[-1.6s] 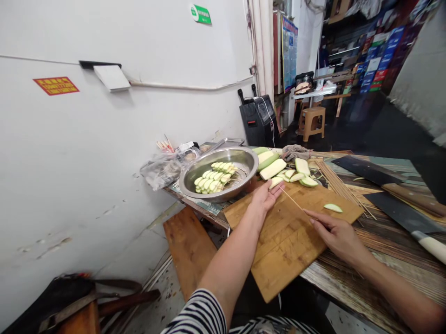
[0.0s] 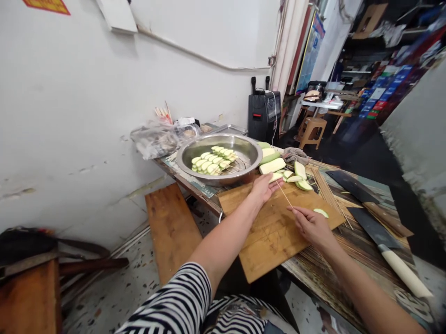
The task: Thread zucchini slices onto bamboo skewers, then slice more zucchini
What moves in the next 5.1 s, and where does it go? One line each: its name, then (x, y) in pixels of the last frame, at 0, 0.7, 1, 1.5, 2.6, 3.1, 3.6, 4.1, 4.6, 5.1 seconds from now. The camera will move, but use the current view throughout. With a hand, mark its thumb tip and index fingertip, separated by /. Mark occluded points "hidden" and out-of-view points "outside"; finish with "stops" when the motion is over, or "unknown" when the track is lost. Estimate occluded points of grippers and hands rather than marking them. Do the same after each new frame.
bamboo skewer: (292, 207) (289, 211) (290, 212) (291, 210) (292, 208) (298, 219) (296, 214) (311, 209) (311, 210) (292, 213)
half-moon zucchini slice: (276, 176) (275, 178) (276, 178) (279, 180) (281, 182) (291, 191) (287, 189) (312, 192) (315, 195) (289, 205)
left hand: (273, 173)/(274, 173) (273, 175)/(273, 174) (274, 176)/(274, 175) (278, 177)/(278, 176) (279, 179)/(280, 177) (289, 186)/(288, 185) (285, 186)/(286, 184) (295, 183)/(295, 181) (297, 181)/(298, 177) unknown
right hand: (292, 209)/(286, 208) (287, 207)/(284, 211) (287, 207)/(282, 209) (287, 205)/(283, 208) (288, 204)/(283, 204) (292, 203)/(287, 206) (292, 202)/(286, 207) (310, 199)/(300, 201) (314, 201)/(303, 201) (292, 212)/(286, 214)

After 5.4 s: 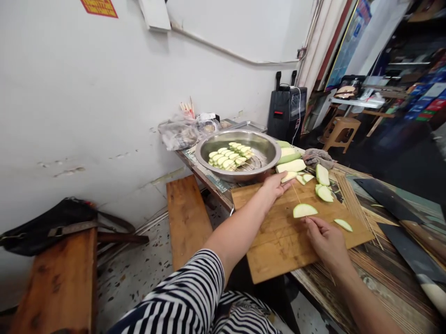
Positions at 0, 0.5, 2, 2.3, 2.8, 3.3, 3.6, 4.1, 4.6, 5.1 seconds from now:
bamboo skewer: (307, 220) (307, 219) hidden (305, 217) (302, 215) (305, 214) (303, 215) (309, 215) (310, 212) (313, 212)
half-moon zucchini slice: (305, 211) (304, 211) hidden (303, 208) (300, 206) (302, 205) (300, 205) (306, 202) (307, 199) (313, 193)
half-moon zucchini slice: (289, 176) (290, 177) (299, 179) (297, 180) (296, 180) (297, 179) (298, 180) (304, 187) (307, 189) (307, 181)
left hand: (287, 173)/(287, 172) (289, 173)/(289, 171) (297, 173)/(299, 174) (297, 174)/(297, 175) (294, 172)/(296, 174) (295, 174)/(295, 174) (295, 175)/(296, 175) (300, 181)/(303, 181) (304, 180)/(306, 182) (311, 185)/(313, 187)

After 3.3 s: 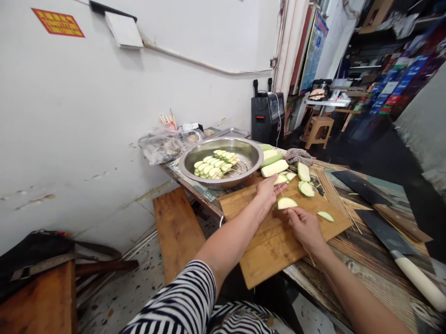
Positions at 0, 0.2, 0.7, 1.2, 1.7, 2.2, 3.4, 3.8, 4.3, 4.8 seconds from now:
bamboo skewer: (291, 212) (289, 212) (295, 211) (295, 208) (298, 208) (302, 209) (358, 202) (320, 201) (296, 212) (293, 217)
half-moon zucchini slice: (287, 203) (286, 203) (291, 200) (291, 197) (295, 191) (302, 196) (362, 190) (319, 190) (293, 204) (289, 208)
half-moon zucchini slice: (281, 179) (282, 179) (288, 186) (290, 187) (289, 180) hidden (368, 180) (319, 180) (288, 194) (284, 198)
half-moon zucchini slice: hidden hidden hidden hidden hidden hidden hidden (288, 182) (272, 175) (270, 176)
left hand: (278, 175)/(279, 174) (279, 176)/(279, 175) (284, 180)/(287, 180) (287, 179)/(289, 180) (293, 183)/(296, 185) (299, 183)/(303, 188) (321, 198)/(311, 187) (293, 189)/(290, 181) (270, 175)/(272, 173) (266, 174)/(270, 172)
right hand: (289, 209)/(283, 213) (286, 210)/(281, 214) (291, 208)/(285, 210) (294, 207)/(288, 212) (297, 209)/(289, 210) (300, 207)/(292, 208) (357, 202)/(345, 198) (321, 202)/(310, 202) (296, 215)/(293, 218) (294, 221)/(289, 219)

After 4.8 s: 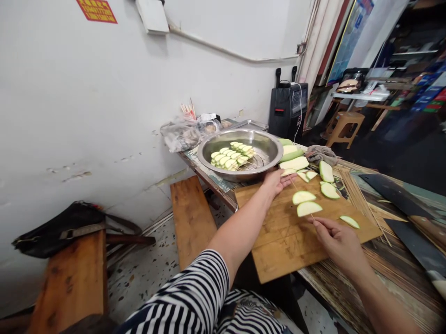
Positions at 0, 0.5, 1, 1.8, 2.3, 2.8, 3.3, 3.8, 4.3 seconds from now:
bamboo skewer: (312, 218) (315, 216) (315, 216) (314, 216) (314, 216) (313, 216) (308, 216) (309, 215) (319, 210)
half-moon zucchini slice: (309, 209) (311, 208) (310, 208) (311, 209) (310, 209) (311, 208) (306, 207) (306, 207) (315, 200)
half-moon zucchini slice: (288, 173) (289, 172) (289, 172) (292, 173) (295, 174) (298, 175) (293, 174) (295, 174) (297, 171)
left hand: (285, 170)/(289, 168) (286, 171)/(290, 169) (287, 170)/(290, 168) (289, 168)/(292, 168) (292, 170)/(295, 170) (294, 171)/(297, 172) (291, 168)/(294, 169) (293, 170)/(296, 170) (294, 165)/(297, 166)
right hand: (313, 222)/(307, 220) (316, 221)/(309, 219) (316, 222)/(309, 219) (315, 221)/(308, 221) (314, 219)/(306, 220) (312, 219)/(307, 219) (310, 221)/(304, 218) (310, 220)/(304, 217) (323, 215)/(316, 214)

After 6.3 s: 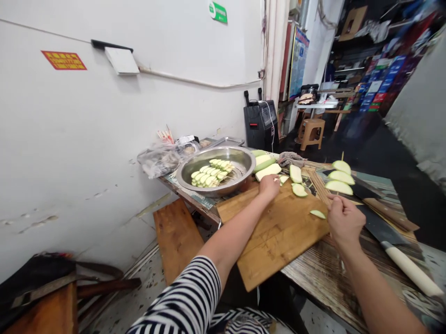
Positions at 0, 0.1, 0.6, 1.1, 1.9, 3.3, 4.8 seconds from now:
bamboo skewer: (338, 196) (336, 197) (318, 198) (290, 213) (292, 212) (285, 214) (286, 215)
half-moon zucchini slice: (339, 187) (337, 189) (316, 189) (286, 205) (288, 206) (281, 207) (282, 208)
half-moon zucchini slice: (341, 177) (338, 178) (316, 179) (280, 196) (281, 196) (276, 198) (277, 199)
half-moon zucchini slice: (341, 167) (339, 168) (315, 170) (274, 188) (274, 189) (269, 190) (272, 191)
left hand: (281, 181)/(281, 179) (286, 182)/(284, 180) (284, 184)/(284, 181) (263, 175)/(262, 176) (260, 176)/(260, 175) (263, 173)/(267, 174) (268, 177)/(271, 176)
right hand: (335, 199)/(327, 196) (334, 200)/(326, 197) (316, 202)/(309, 201) (292, 216)/(287, 215) (294, 216)/(291, 215) (286, 217)/(282, 218) (286, 218)/(282, 219)

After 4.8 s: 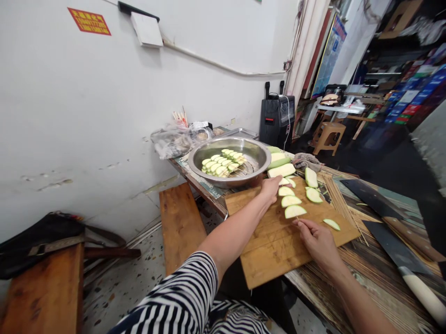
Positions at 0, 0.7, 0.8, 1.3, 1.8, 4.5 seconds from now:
left hand: (283, 176)/(286, 176) (283, 178)/(286, 178) (283, 178)/(286, 178) (283, 179)/(286, 178) (284, 179)/(287, 179) (318, 203)/(309, 193)

